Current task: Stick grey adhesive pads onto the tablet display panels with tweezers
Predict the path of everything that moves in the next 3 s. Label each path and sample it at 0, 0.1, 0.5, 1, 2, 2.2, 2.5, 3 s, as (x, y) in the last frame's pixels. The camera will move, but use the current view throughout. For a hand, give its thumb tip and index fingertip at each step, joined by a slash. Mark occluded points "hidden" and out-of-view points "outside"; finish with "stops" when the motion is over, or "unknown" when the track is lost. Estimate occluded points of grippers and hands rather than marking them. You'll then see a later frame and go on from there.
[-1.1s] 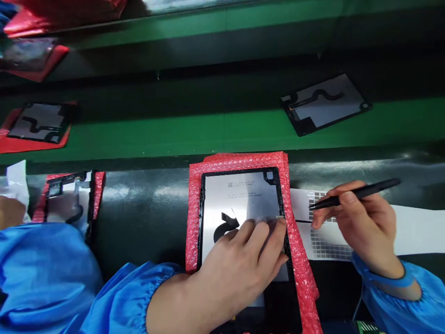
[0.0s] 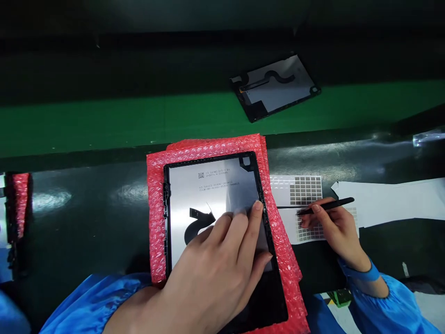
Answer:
black tweezers: (325, 206) (328, 206) (322, 208) (322, 207) (328, 206) (332, 214) (177, 230) (177, 200)
small grey adhesive pad: hidden hidden hidden hidden (302, 218) (295, 224) (135, 249) (154, 226)
left hand: (258, 246)/(257, 206) (258, 248)/(257, 207) (262, 252)/(258, 208) (262, 253)/(258, 210) (262, 269)/(255, 224) (254, 320)/(242, 250) (250, 296)/(236, 247) (43, 246)/(50, 210)
right hand: (313, 207)/(311, 211) (319, 205)/(316, 211) (309, 209)/(308, 211) (308, 207)/(310, 209) (322, 203)/(320, 210) (323, 211)/(318, 219) (147, 246)/(170, 239) (152, 206)/(180, 211)

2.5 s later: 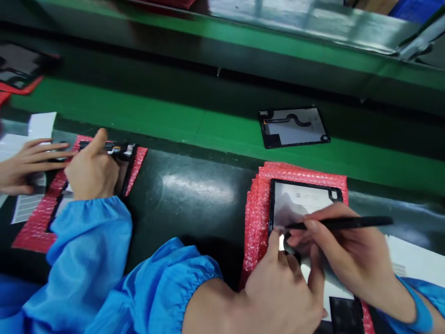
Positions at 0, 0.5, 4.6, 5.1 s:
black tweezers: (339, 224) (313, 203) hidden outside
tablet display panel with flex cable: (293, 127) (293, 127) (261, 197) (223, 164)
small grey adhesive pad: (280, 228) (273, 216) hidden hidden
left hand: (324, 308)/(311, 258) (176, 204)/(166, 177) (256, 308)/(239, 240) (164, 226)/(165, 186)
right hand: (312, 228)/(310, 230) (293, 202)/(294, 211) unknown

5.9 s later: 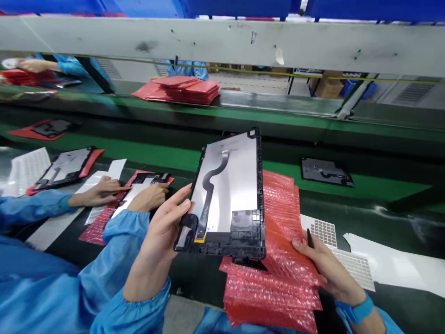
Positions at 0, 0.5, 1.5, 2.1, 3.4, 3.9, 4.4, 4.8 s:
black tweezers: (310, 240) (316, 245) hidden (323, 222) hidden hidden (325, 238) (331, 253)
tablet display panel with flex cable: (225, 197) (269, 226) (267, 233) (273, 216) (273, 216) (273, 216) (273, 216) hidden
tablet display panel with flex cable: (327, 172) (327, 172) (327, 172) (327, 172) hidden (243, 146) (232, 166) (270, 231)
red bubble wrap bag: (282, 232) (280, 269) (269, 234) (276, 216) (276, 216) (276, 216) (276, 216) hidden
red bubble wrap bag: hidden hidden hidden hidden outside (370, 314) (282, 235) (271, 243)
left hand: (199, 203)/(197, 187) (245, 210)/(240, 197) unknown
right hand: (289, 239)/(286, 237) (304, 252)/(302, 255) (297, 198)/(296, 192) (313, 211)/(309, 208) outside unknown

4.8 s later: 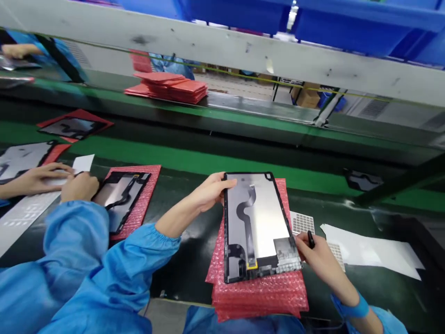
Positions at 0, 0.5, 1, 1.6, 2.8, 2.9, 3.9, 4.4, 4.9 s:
black tweezers: (311, 240) (324, 216) (315, 211) (319, 203) (299, 201) (299, 201) (325, 216) (317, 236) (319, 235)
small grey adhesive pad: hidden hidden hidden (303, 212) (281, 213) (281, 213) hidden hidden hidden
left hand: (241, 184)/(238, 184) (249, 184)/(240, 176) (259, 196)/(256, 185) (266, 201)/(266, 195) (284, 238)/(283, 221) (284, 239)/(283, 221) (282, 237)/(284, 216) stops
right hand: (290, 235)/(302, 254) (326, 204)/(318, 211) (307, 209)/(306, 215) (314, 202)/(315, 208) (293, 202)/(293, 206) (293, 202)/(293, 206) (316, 216)/(315, 220) (310, 234)/(310, 240) (309, 233)/(311, 239)

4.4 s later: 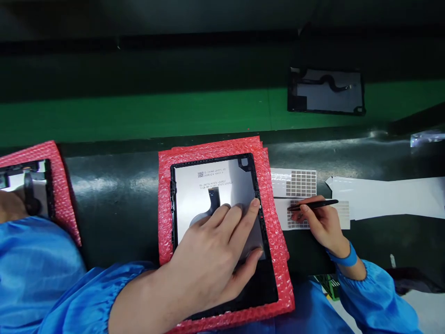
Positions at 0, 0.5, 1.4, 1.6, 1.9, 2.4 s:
black tweezers: (313, 205) (316, 203) (215, 210) (173, 196) (180, 193) (178, 192)
small grey adhesive pad: hidden hidden (164, 244) (152, 223) (162, 218) (159, 217)
left hand: (253, 245)/(257, 204) (255, 245)/(257, 204) (239, 293)/(228, 226) (231, 276)/(237, 232) (184, 263)/(214, 223) (63, 199)/(104, 203)
right hand: (303, 206)/(302, 208) (302, 203)/(303, 205) (200, 212)/(211, 218) (151, 201)/(177, 207) (164, 197)/(183, 205) (158, 196)/(181, 204)

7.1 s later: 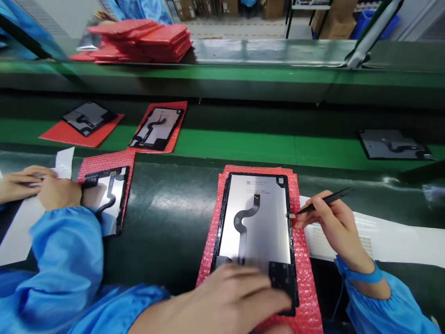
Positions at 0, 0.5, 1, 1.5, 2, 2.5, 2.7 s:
black tweezers: (322, 202) (316, 197) stops
left hand: (282, 333)/(293, 318) (289, 250)/(287, 224) (289, 248)/(289, 223) (290, 247)/(289, 217) (290, 247)/(289, 220) stops
right hand: (315, 199)/(310, 207) (305, 195)/(301, 206) stops

